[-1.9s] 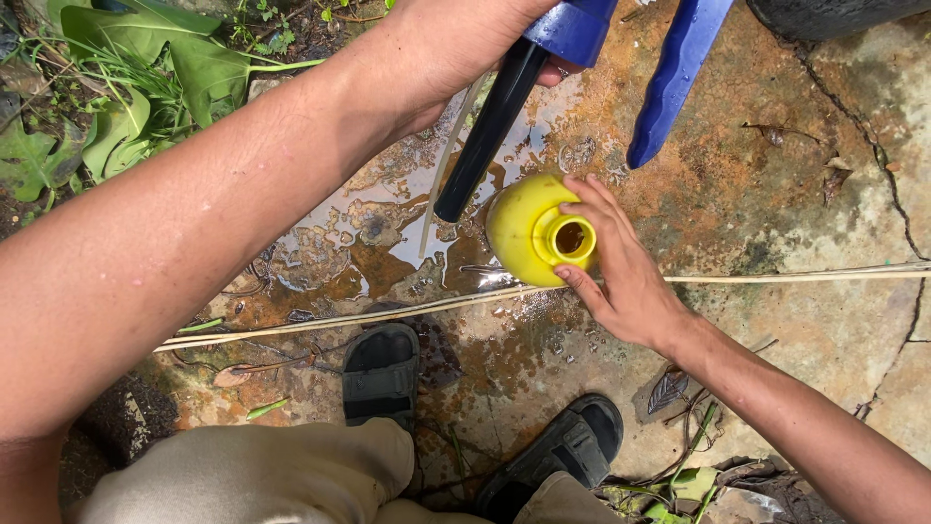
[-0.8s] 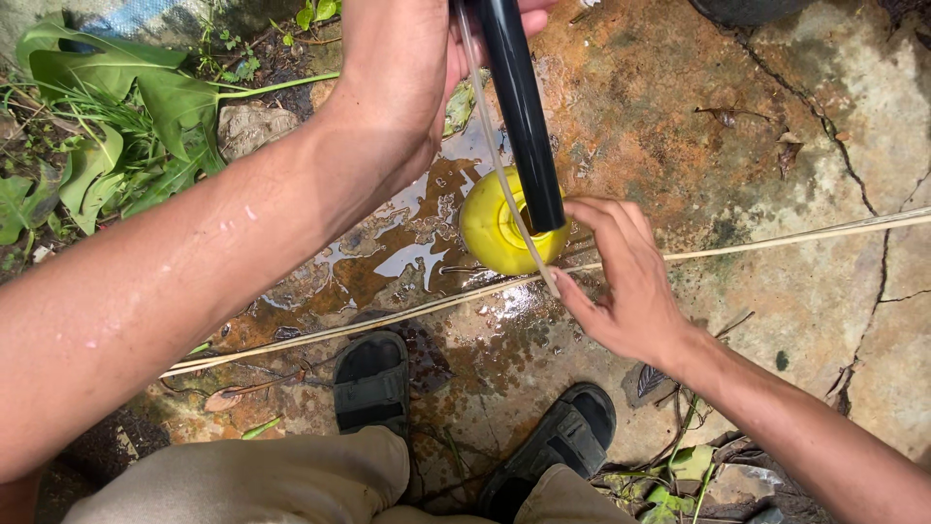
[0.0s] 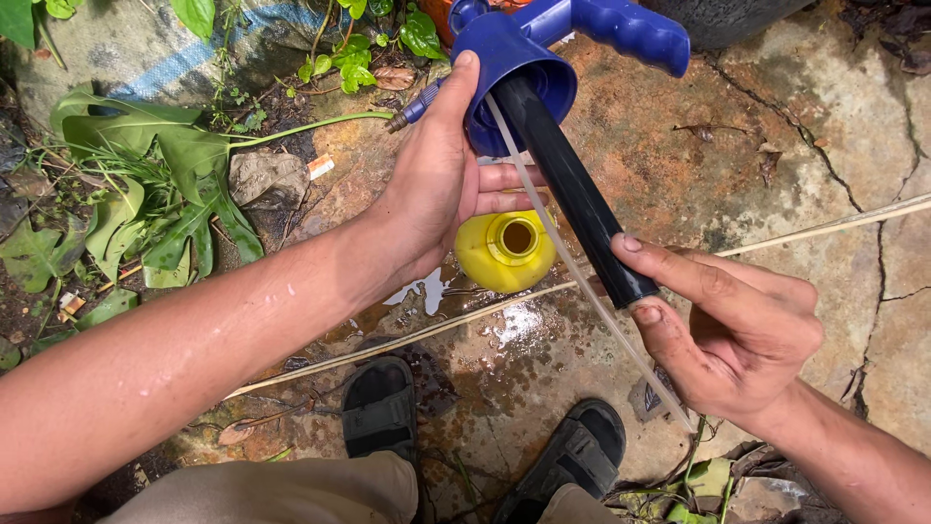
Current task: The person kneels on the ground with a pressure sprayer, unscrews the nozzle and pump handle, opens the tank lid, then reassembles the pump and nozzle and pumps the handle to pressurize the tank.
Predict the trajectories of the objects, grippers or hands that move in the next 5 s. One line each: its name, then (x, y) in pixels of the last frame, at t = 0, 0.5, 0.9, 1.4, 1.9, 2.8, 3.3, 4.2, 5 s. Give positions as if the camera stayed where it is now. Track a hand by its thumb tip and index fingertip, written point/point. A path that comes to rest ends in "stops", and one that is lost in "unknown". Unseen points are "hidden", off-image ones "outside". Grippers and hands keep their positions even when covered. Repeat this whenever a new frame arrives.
blue sprayer pump head with black cylinder: (512, 80) (533, 96) (467, 64) (516, 153) (510, 160) (606, 238) (543, 175) (537, 179) (530, 199)
left hand: (462, 56)/(534, 99) (478, 70)/(563, 127) (439, 39)/(498, 70) (542, 158)/(530, 149) (539, 161)/(528, 164) (615, 304)/(582, 206) (588, 256)/(527, 144) (573, 243)/(531, 135) (567, 255)/(529, 172)
right hand: (641, 287)/(646, 235) (601, 311)/(579, 263) (587, 301)/(536, 318) (540, 280)/(510, 251) (536, 249)/(545, 266) (616, 350)/(656, 296) (708, 237)/(720, 225) (678, 239)/(671, 232) (651, 241)/(653, 271)

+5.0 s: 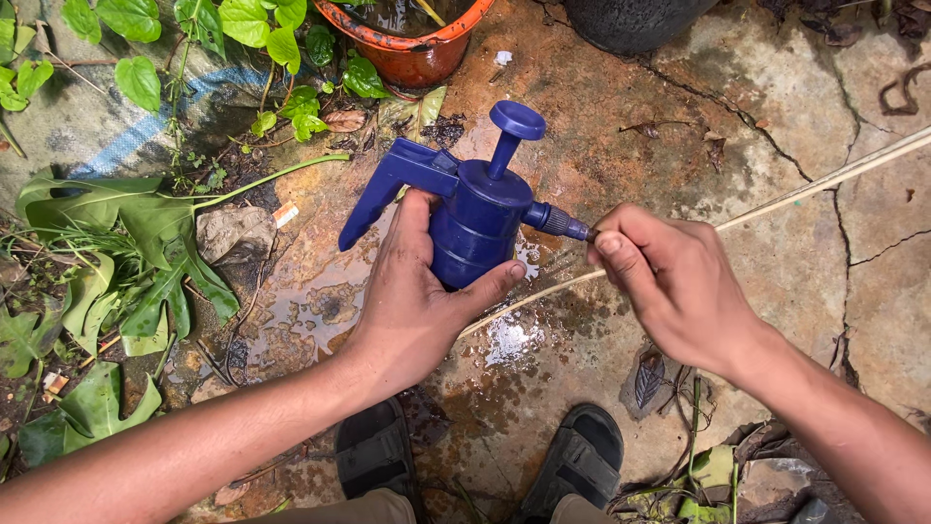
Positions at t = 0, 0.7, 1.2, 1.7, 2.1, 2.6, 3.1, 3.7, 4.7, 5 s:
blue sprayer pump head with black cylinder: (477, 221) (496, 256) (510, 281) (510, 291) (478, 285) (534, 289) (722, 167) (548, 366) (439, 334) (440, 347)
left hand: (518, 270)/(470, 197) (516, 303)/(479, 227) (517, 334)/(494, 253) (507, 337)/(492, 265) (488, 341)/(474, 281) (547, 341)/(528, 291) (507, 228)/(483, 135) (511, 366)/(551, 325) (333, 73)/(327, 22) (350, 108)/(349, 65)
right hand: (600, 244)/(608, 272) (558, 283)/(558, 278) (562, 321)/(565, 338) (590, 257)/(568, 245) (723, 189)/(712, 221) (605, 247)/(608, 251) (771, 157)/(745, 199) (551, 403)/(544, 391) (495, 463)/(482, 463) (494, 484)/(484, 495)

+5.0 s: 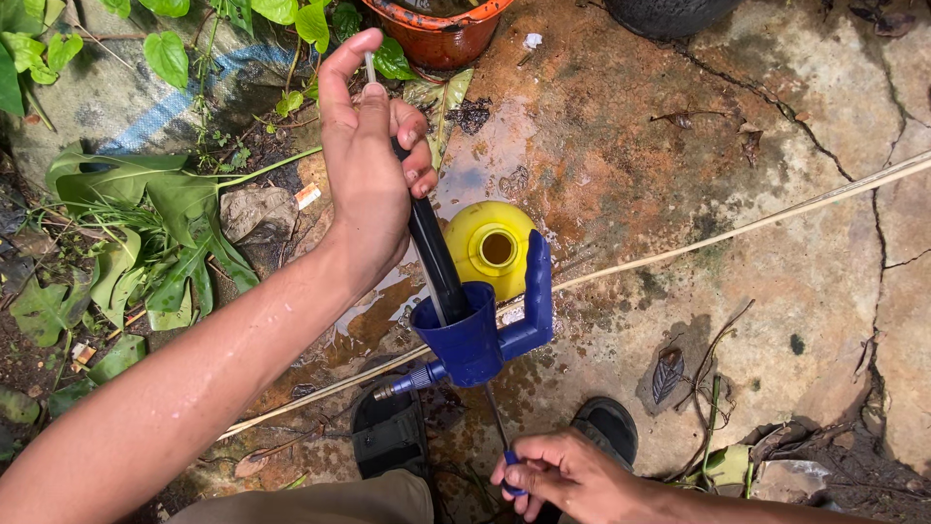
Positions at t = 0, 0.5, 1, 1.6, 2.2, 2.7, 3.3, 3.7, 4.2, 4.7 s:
blue sprayer pump head with black cylinder: (461, 335) (462, 346) (492, 384) (491, 392) (506, 409) (591, 419) (544, 371) (540, 370) (543, 356) (543, 361)
left hand: (380, 89)/(381, 44) (405, 105)/(408, 64) (485, 149)/(493, 97) (474, 146)/(488, 82) (489, 164)/(514, 110) (598, 426)/(645, 288) (638, 523)/(691, 383) (635, 499)/(687, 405) (573, 471)/(631, 419) (575, 474)/(638, 425)
right hand: (507, 472)/(497, 482) (498, 483)/(486, 491) (504, 520)/(491, 520) outside (518, 480)/(501, 465) (546, 422)/(542, 411) (567, 442)/(562, 424) (578, 441)/(570, 418) (554, 388)/(545, 390) (550, 406)/(540, 395)

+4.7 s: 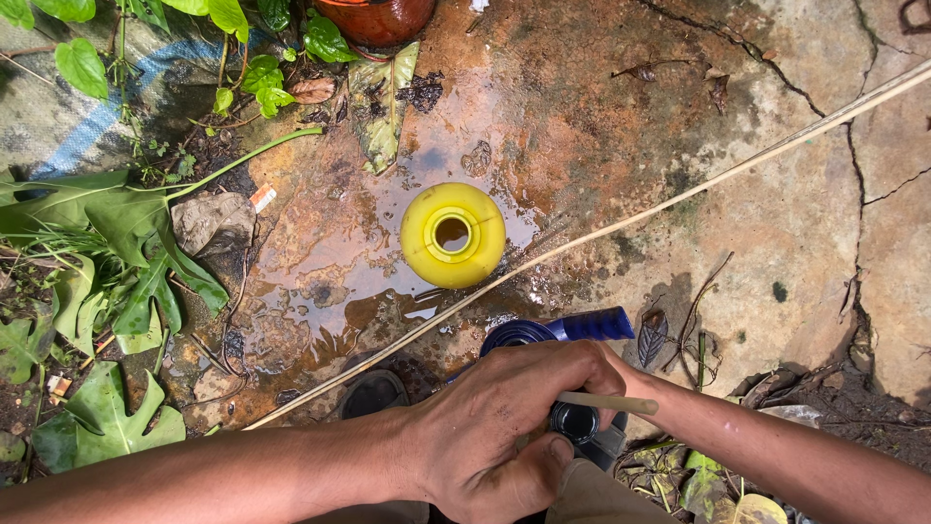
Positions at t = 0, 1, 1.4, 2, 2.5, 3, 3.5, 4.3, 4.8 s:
blue sprayer pump head with black cylinder: (524, 339) (523, 359) (517, 342) (651, 158) (749, 67) (675, 179) (692, 195) (604, 215) (627, 331)
left hand: (546, 459)/(606, 402) (499, 276)/(546, 214) (468, 241)/(512, 155) (384, 153)/(404, 133) (373, 166)/(367, 144) (374, 163)/(373, 144) (535, 268)/(553, 244) (537, 302)/(525, 318) (323, 111)/(352, 124)
right hand: (541, 381)/(531, 370) (533, 394)/(508, 360) (541, 383)/(528, 380) (716, 193)/(714, 180) (826, 106)/(827, 84) (770, 142)/(772, 149) (795, 134)/(786, 161) (565, 295)/(533, 255) (585, 308)/(589, 286)

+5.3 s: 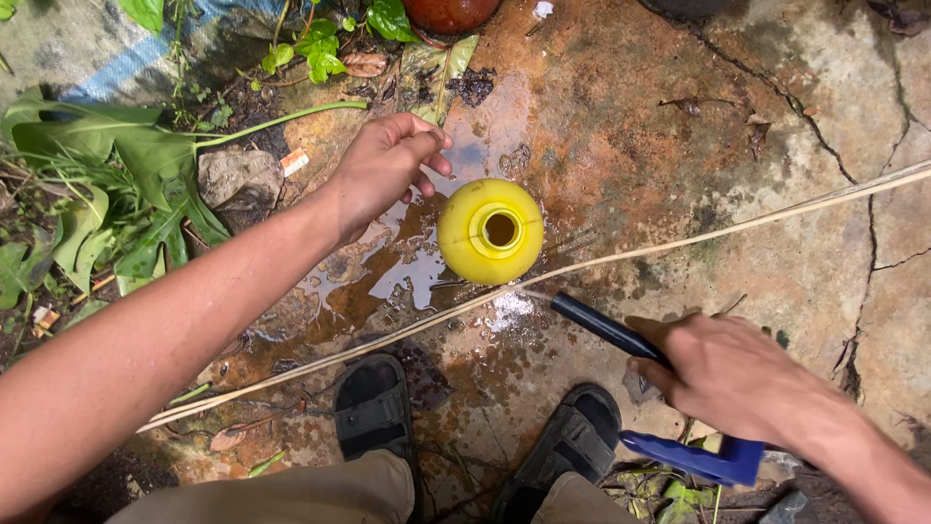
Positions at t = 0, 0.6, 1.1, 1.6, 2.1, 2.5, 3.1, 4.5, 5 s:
blue sprayer pump head with black cylinder: (684, 386) (712, 350) (703, 359) (731, 374) (667, 345) (731, 367) (661, 22) (663, 58) (662, 54)
right hand: (643, 368)/(656, 357) (666, 332)/(666, 312) (663, 316)/(661, 296) (684, 325)/(693, 301) (638, 303)/(647, 261) (649, 371)/(648, 289) (794, 203)/(847, 67) (754, 197)/(854, 66) (743, 190)/(817, 82)

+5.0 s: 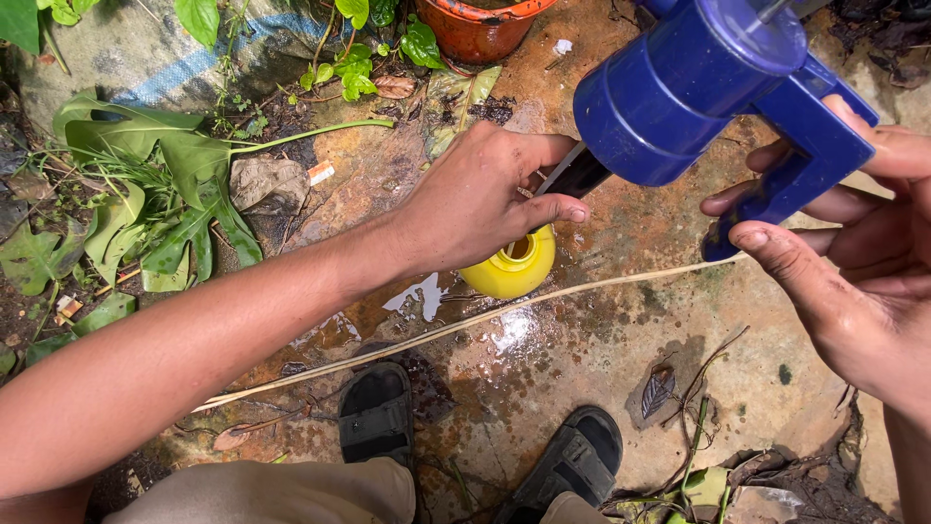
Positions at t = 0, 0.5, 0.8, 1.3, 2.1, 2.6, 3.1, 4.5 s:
blue sprayer pump head with black cylinder: (676, 90) (660, 137) (633, 167) (554, 237) (518, 248) (518, 247) (515, 246) (513, 264)
left hand: (586, 214)/(586, 171) (443, 63)/(467, 32) (614, 65)/(629, 33) (590, 152)/(616, 76) (488, 106)/(479, 58) (460, 47)/(456, 40) (463, 71)/(463, 41) (486, 319)/(505, 208)
right hand: (749, 218)/(817, 122) (728, 251)/(791, 157) (693, 253)/(754, 172) (635, 289)/(651, 241) (589, 301)/(595, 268) (602, 356)/(590, 338) (612, 289)/(615, 208) (522, 316)/(504, 203)

